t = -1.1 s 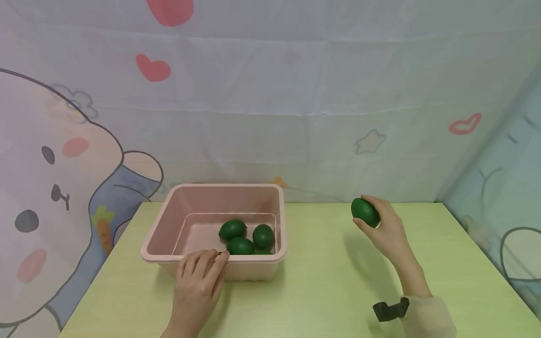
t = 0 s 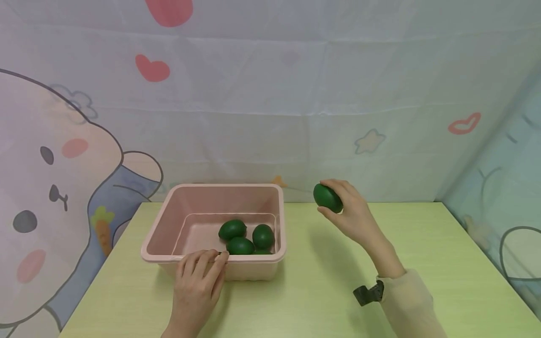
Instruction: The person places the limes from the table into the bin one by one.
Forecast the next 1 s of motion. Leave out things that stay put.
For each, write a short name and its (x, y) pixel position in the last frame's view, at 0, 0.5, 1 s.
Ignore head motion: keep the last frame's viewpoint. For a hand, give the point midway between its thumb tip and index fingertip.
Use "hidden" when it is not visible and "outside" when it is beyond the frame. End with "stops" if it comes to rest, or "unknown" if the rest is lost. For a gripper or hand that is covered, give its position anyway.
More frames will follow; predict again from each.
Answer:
dark green lime: (328, 198) (313, 196) (300, 198)
right hand: (315, 195) (301, 193) (289, 196)

